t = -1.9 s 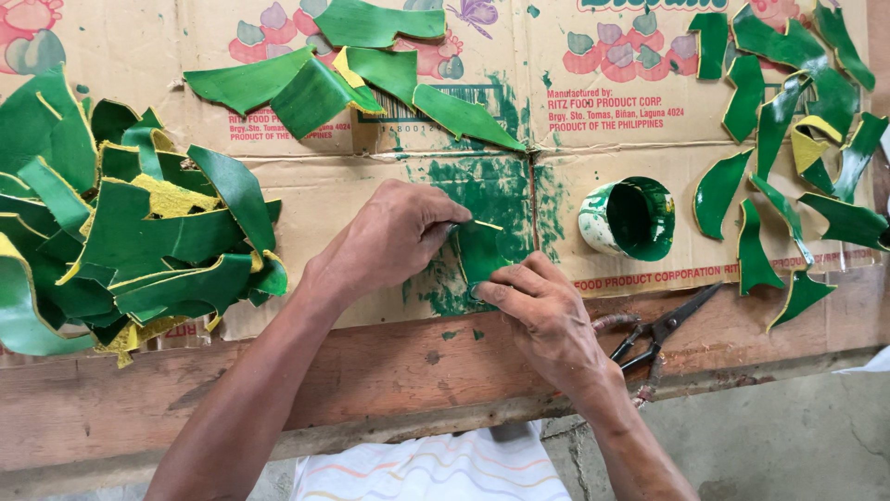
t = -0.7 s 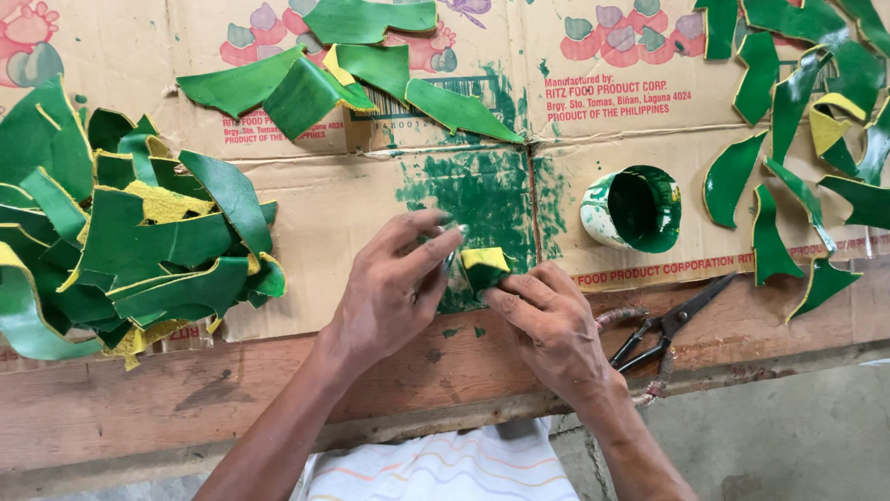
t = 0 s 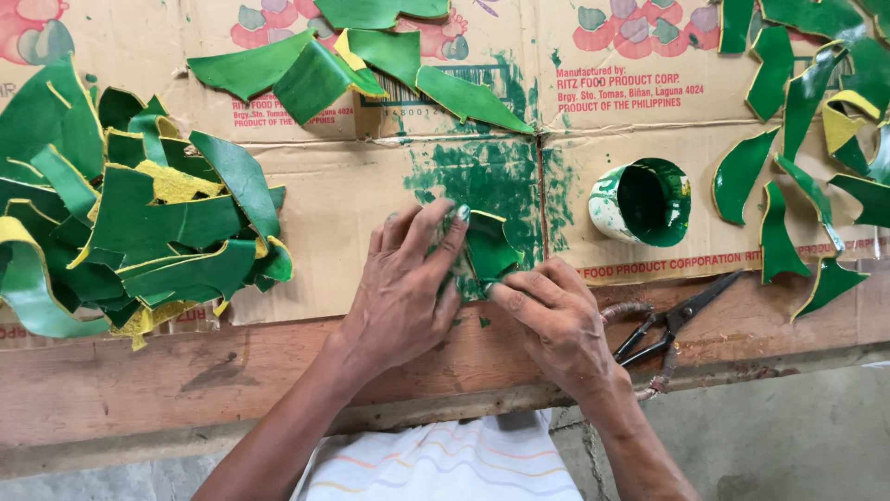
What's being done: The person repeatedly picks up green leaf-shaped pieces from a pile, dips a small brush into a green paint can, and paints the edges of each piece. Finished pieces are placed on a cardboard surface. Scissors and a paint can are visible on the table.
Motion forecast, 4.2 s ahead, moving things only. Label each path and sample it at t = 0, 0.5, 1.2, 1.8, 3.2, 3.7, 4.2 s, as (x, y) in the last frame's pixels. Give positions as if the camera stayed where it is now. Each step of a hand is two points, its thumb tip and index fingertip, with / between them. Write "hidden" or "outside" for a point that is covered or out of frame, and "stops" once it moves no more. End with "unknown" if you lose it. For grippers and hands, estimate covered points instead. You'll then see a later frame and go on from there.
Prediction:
curled green leather piece with yellow back: (489, 246) (487, 249) (482, 248) (479, 246) (471, 249) (477, 248) (484, 251)
small paint-soaked sponge brush: (485, 289) (488, 301) (487, 224) (480, 214) (475, 219) hidden hidden
left hand: (453, 289)/(460, 219) (465, 293)/(457, 211) (470, 304)/(452, 210) (471, 301)/(449, 214) (466, 305)/(443, 214) (465, 304)/(442, 212) (450, 234)/(523, 218)
right hand: (508, 314)/(493, 288) (518, 320)/(496, 300) (509, 237)/(497, 221) (507, 227)/(487, 212) (489, 231)/(484, 216) (499, 281)/(475, 259) (505, 297)/(479, 270)

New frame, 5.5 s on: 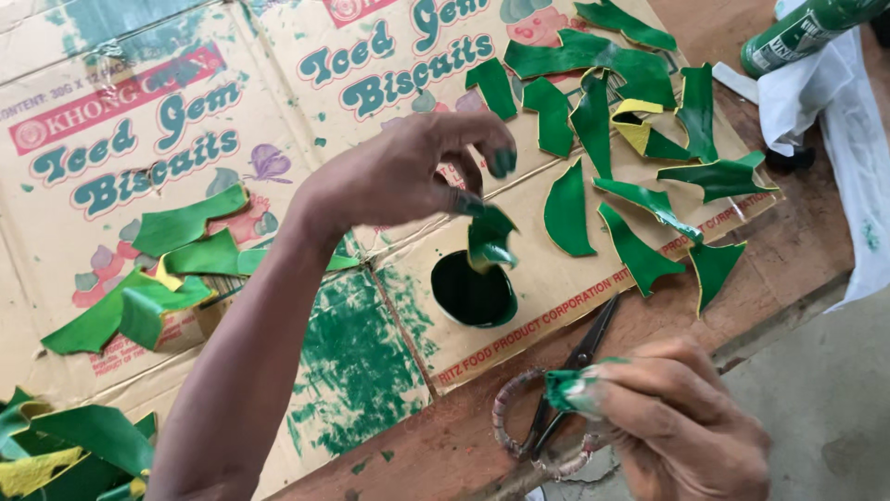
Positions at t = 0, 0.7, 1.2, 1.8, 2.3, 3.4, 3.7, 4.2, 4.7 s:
curled green leather piece with yellow back: (489, 237) (570, 185) (530, 177) (523, 176) (531, 138) stops
long pointed green leather piece: (259, 260) (259, 260) (259, 260) (259, 260) (259, 260) (286, 252) (264, 261) (266, 336) (257, 313)
small paint-soaked sponge brush: (563, 390) (622, 339) (610, 331) (593, 337) (585, 337) (376, 384) (358, 391) (357, 353) (306, 306)
left hand: (469, 197)/(501, 146) (555, 194)/(607, 135) (533, 203)/(558, 147) (508, 194)/(543, 117) (517, 165)/(570, 78) (251, 287)/(260, 250) (262, 300)/(225, 255) (298, 388)/(261, 338) (281, 373)/(260, 322)
right hand: (586, 408)/(594, 379) (627, 349)/(645, 327) (617, 347)/(636, 321) (597, 352)/(612, 324) (591, 353)/(605, 325) (389, 393)/(384, 374) (371, 396)/(364, 378) (365, 363)/(350, 350) (321, 312)/(304, 302)

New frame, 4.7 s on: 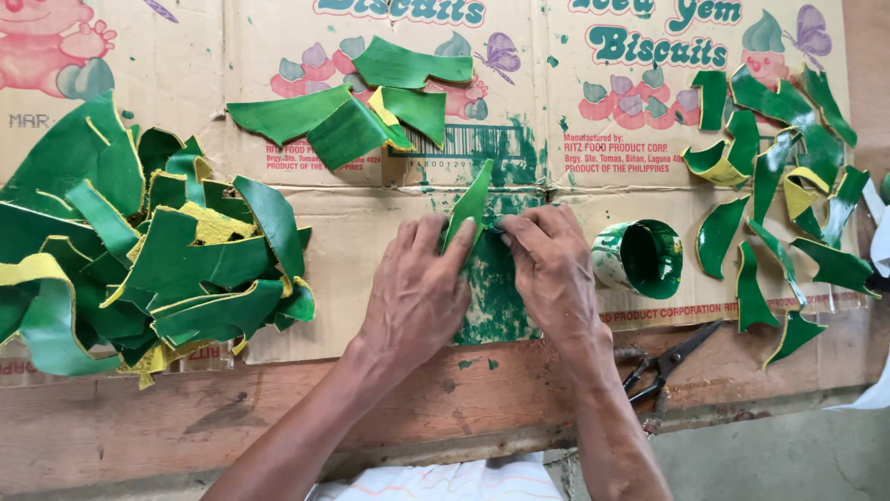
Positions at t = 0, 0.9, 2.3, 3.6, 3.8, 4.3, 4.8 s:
long pointed green leather piece: (469, 212) (448, 247) (444, 263) (457, 285) (454, 286) (453, 277) (449, 271)
small paint-soaked sponge brush: (499, 224) (461, 189) (436, 228) (456, 222) (458, 202) (439, 210) (459, 288)
left hand: (457, 276)/(465, 220) (450, 325)/(443, 272) (389, 287)/(385, 258) (446, 333)/(424, 267) (452, 346)/(438, 272) (451, 343)/(430, 269) (451, 335)/(428, 266)
right hand: (509, 235)/(502, 219) (472, 197)/(472, 181) (450, 237)/(443, 225) (469, 228)/(459, 216) (471, 213)/(467, 197) (454, 214)/(445, 200) (478, 292)/(466, 287)

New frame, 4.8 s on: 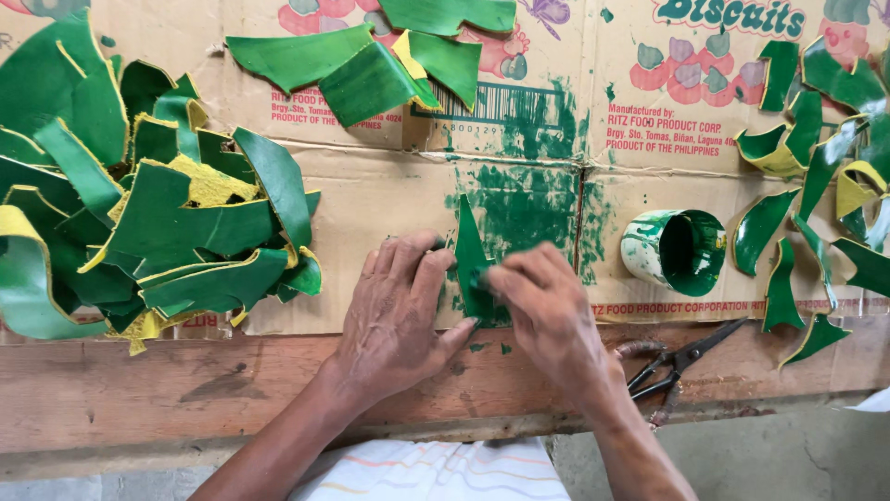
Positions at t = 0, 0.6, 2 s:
long pointed green leather piece: (473, 262) (477, 281) (540, 234)
small paint-soaked sponge brush: (478, 278) (459, 239) (612, 390)
left hand: (467, 329)/(452, 255) (434, 280)/(426, 234) (516, 280)/(530, 185)
right hand: (499, 284)/(487, 278) (479, 248)/(468, 234) (617, 412)/(634, 393)

